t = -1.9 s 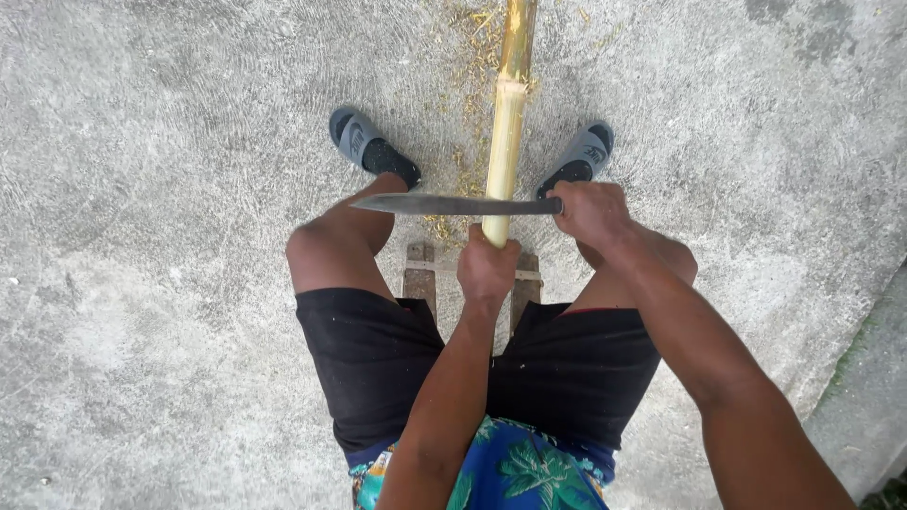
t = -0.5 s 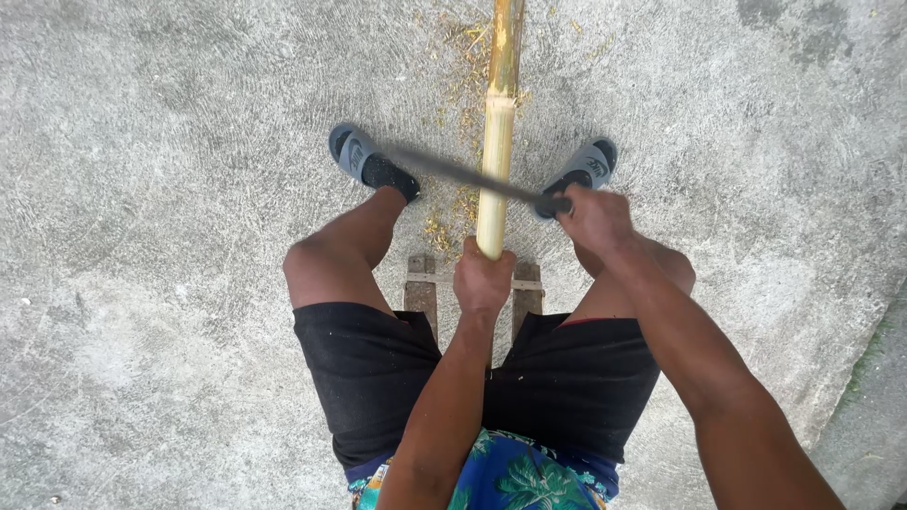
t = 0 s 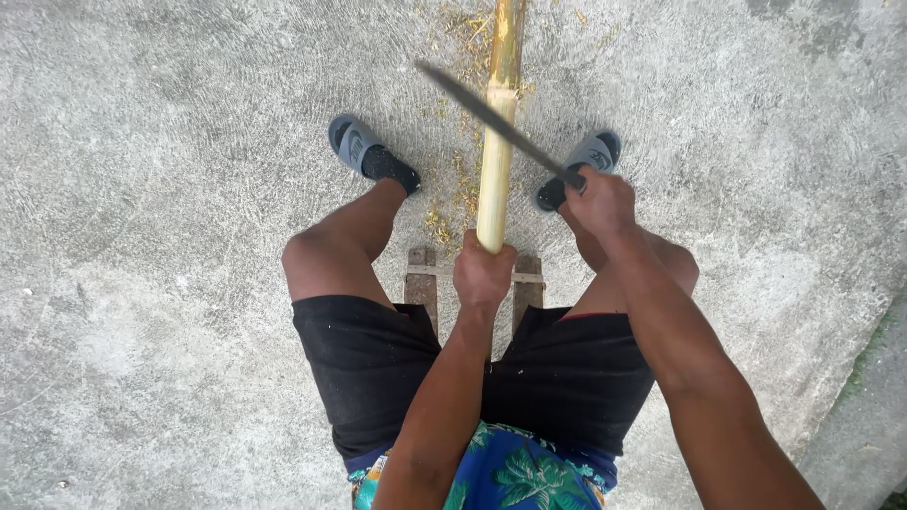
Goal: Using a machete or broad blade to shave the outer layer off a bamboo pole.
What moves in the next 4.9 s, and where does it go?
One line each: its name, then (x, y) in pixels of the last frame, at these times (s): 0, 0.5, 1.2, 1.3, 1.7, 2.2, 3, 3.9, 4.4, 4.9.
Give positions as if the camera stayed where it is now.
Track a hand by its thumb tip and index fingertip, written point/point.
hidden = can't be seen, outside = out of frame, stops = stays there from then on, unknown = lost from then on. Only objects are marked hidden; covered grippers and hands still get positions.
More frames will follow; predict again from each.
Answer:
machete with black handle: (507, 130) (505, 101) (542, 67) (498, 105) (453, 165) (461, 197) (514, 105) (489, 135) (476, 180) (643, 53)
long bamboo pole: (496, 149) (496, 133) (483, 133) (486, 143) (483, 131) (482, 135) (494, 141) (497, 148) (497, 136) (500, 132)
left hand: (508, 247)/(489, 242) (508, 248)/(488, 242) (502, 256)/(486, 246) (495, 256)/(483, 246) (490, 260)/(481, 247) (495, 262)/(481, 244) (506, 240)/(484, 234) stops
right hand: (565, 184)/(576, 188) (568, 168)/(580, 169) (568, 164)/(575, 166) (572, 148)/(586, 152) (543, 170)/(555, 169) (539, 198)/(560, 210) (572, 162)/(581, 160) (564, 159)/(566, 155) (548, 178)/(569, 190) (624, 119)/(634, 131)

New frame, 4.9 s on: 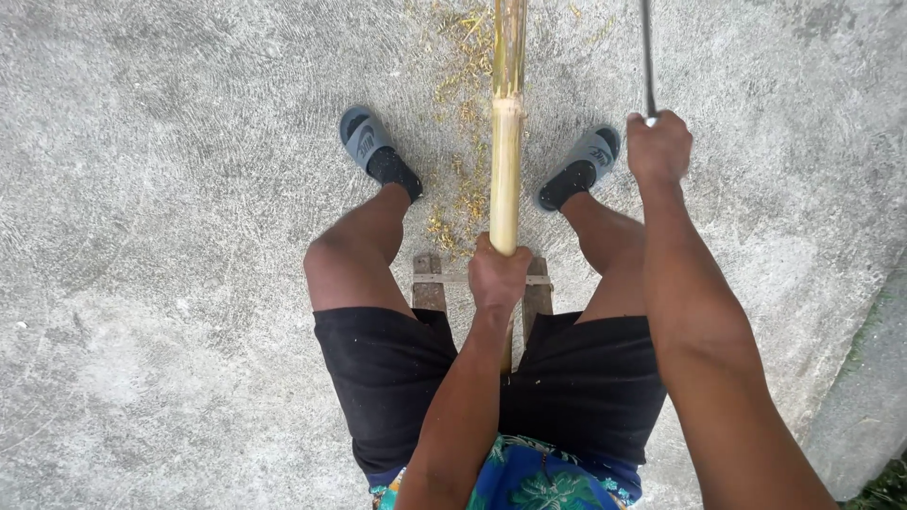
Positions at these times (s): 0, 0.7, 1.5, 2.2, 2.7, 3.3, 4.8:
machete with black handle: (648, 50) (631, 191) (486, 165) (503, 125) (482, 138) (501, 139) (538, 113)
right hand: (631, 118)/(641, 130) (647, 264)/(666, 276) (546, 198)/(574, 199) (562, 160)/(591, 171) (552, 177)/(576, 181) (562, 187)/(580, 196) (570, 191)/(573, 207)

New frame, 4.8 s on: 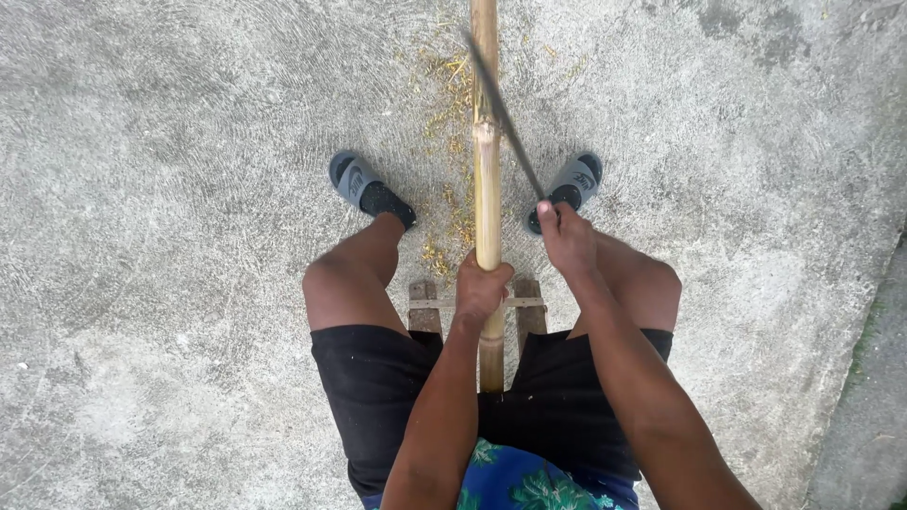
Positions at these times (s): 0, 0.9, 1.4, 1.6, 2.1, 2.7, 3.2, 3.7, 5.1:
machete with black handle: (510, 130) (503, 138) (446, 156) (536, 66) (492, 84) (573, 140) (622, 199) (595, 205) (578, 223)
long bamboo pole: (486, 159) (488, 163) (485, 151) (487, 153) (486, 153) (486, 150) (477, 141) (480, 141) (477, 135)
left hand: (508, 263)/(497, 255) (508, 264)/(499, 259) (507, 264)/(500, 257) (507, 265)/(500, 258) (508, 264)/(499, 259) (507, 263)/(499, 255) (503, 261)/(477, 250) (501, 271)/(477, 259) (492, 278)/(465, 261)
right hand: (543, 201)/(550, 218) (531, 209)/(537, 225) (515, 180)/(538, 192) (551, 135)/(568, 159) (520, 161)/(528, 193) (560, 213)/(569, 231) (578, 269)/(584, 276) (567, 275)/(569, 279) (566, 279)/(570, 286)

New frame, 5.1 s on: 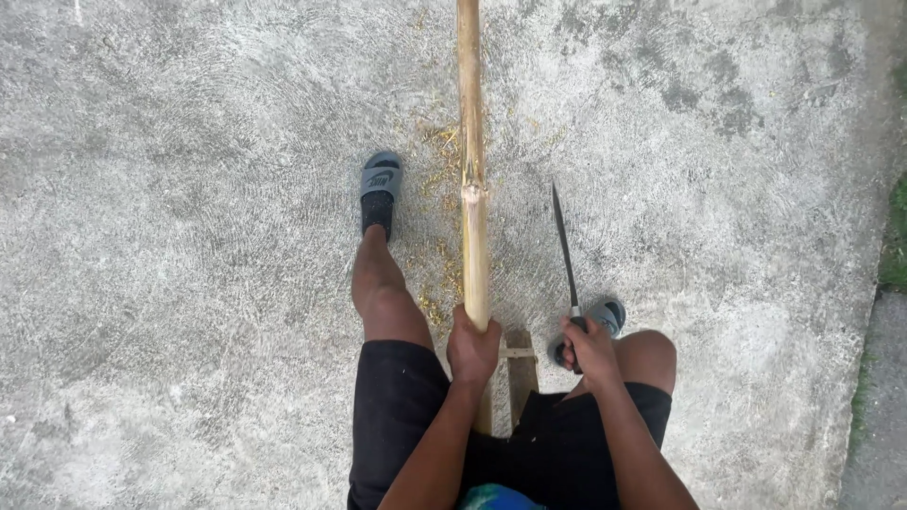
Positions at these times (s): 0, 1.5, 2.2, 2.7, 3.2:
machete with black handle: (570, 269) hidden outside outside hidden
long bamboo pole: (475, 195) (492, 99) (481, 91) (474, 93) (466, 75)
left hand: (494, 321)/(468, 307) (506, 216)/(487, 215) (503, 144)/(472, 139) (487, 155)/(477, 144) (487, 180)/(475, 171)
right hand: (563, 321)/(568, 328) outside (542, 26)/(549, 40) outside outside

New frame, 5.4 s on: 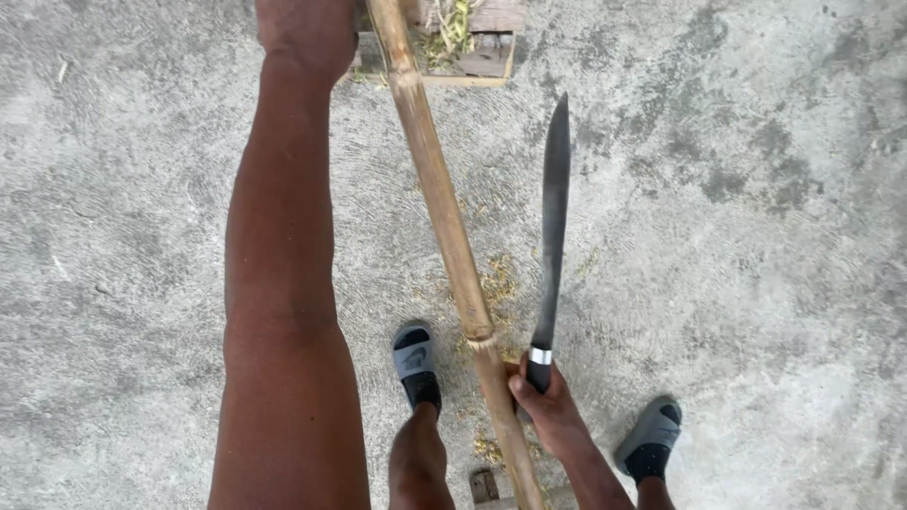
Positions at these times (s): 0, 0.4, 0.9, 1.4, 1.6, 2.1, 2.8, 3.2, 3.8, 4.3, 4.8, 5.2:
machete with black handle: (551, 255) (488, 270) (519, 334) (491, 319) (484, 321) (496, 331) (500, 480) (496, 480) outside outside outside outside
long bamboo pole: (456, 255) (453, 371) (485, 430) (447, 461) (447, 461) (447, 461) (471, 477) (473, 493) (486, 462) outside stops
wooden plank stand: (446, 35) (349, 267) (396, 430) (413, 409) (409, 408) (413, 404) (419, 507) stops
left hand: (319, 21)/(325, 17) (356, 251)/(343, 217) (402, 382)/(395, 347) (408, 390)/(410, 360) (395, 397)/(395, 357) (385, 373)/(372, 326) outside outside outside outside outside outside
right hand: (510, 382)/(515, 375) (466, 415)/(481, 410) (486, 464)/(497, 449) (470, 431)/(480, 410) (474, 435)/(485, 411) (493, 437)/(506, 427) outside outside outside outside outside outside

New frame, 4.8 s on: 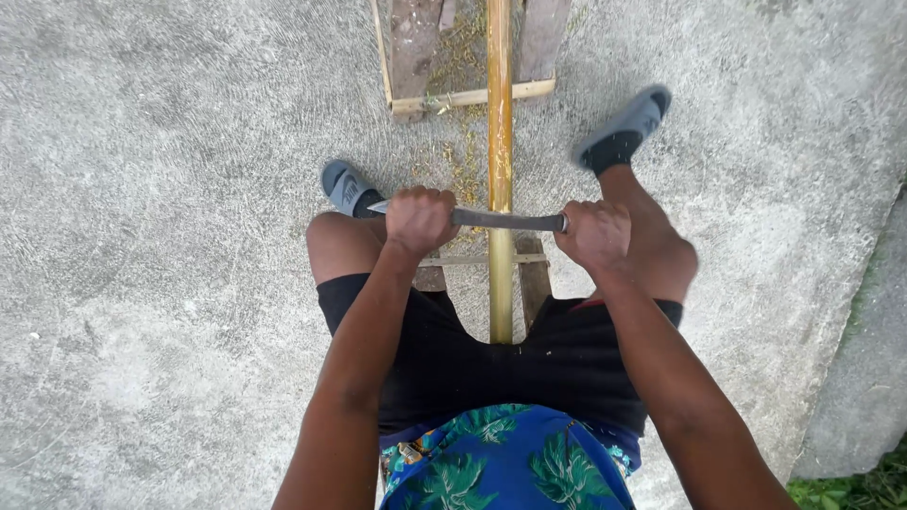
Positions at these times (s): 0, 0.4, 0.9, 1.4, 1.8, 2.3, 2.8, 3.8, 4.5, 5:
machete with black handle: (489, 220) (480, 255) (484, 238) (486, 228) (484, 212) (480, 241) (483, 210) (505, 232) hidden hidden
left hand: (450, 207)/(437, 212) (436, 246)/(429, 243) (440, 223)/(430, 231) (442, 225)/(428, 235) (431, 210)/(423, 219) (435, 226)/(426, 239) (431, 203)/(425, 216) (448, 236)/(437, 238) unknown
right hand: (561, 218)/(568, 219) (554, 244)/(565, 246) (556, 229)/(569, 233) (556, 225)/(568, 232) (560, 208)/(571, 209) (556, 226)/(571, 231) (556, 208)/(568, 214) (531, 241)/(540, 214) (528, 9)/(540, 19) unknown

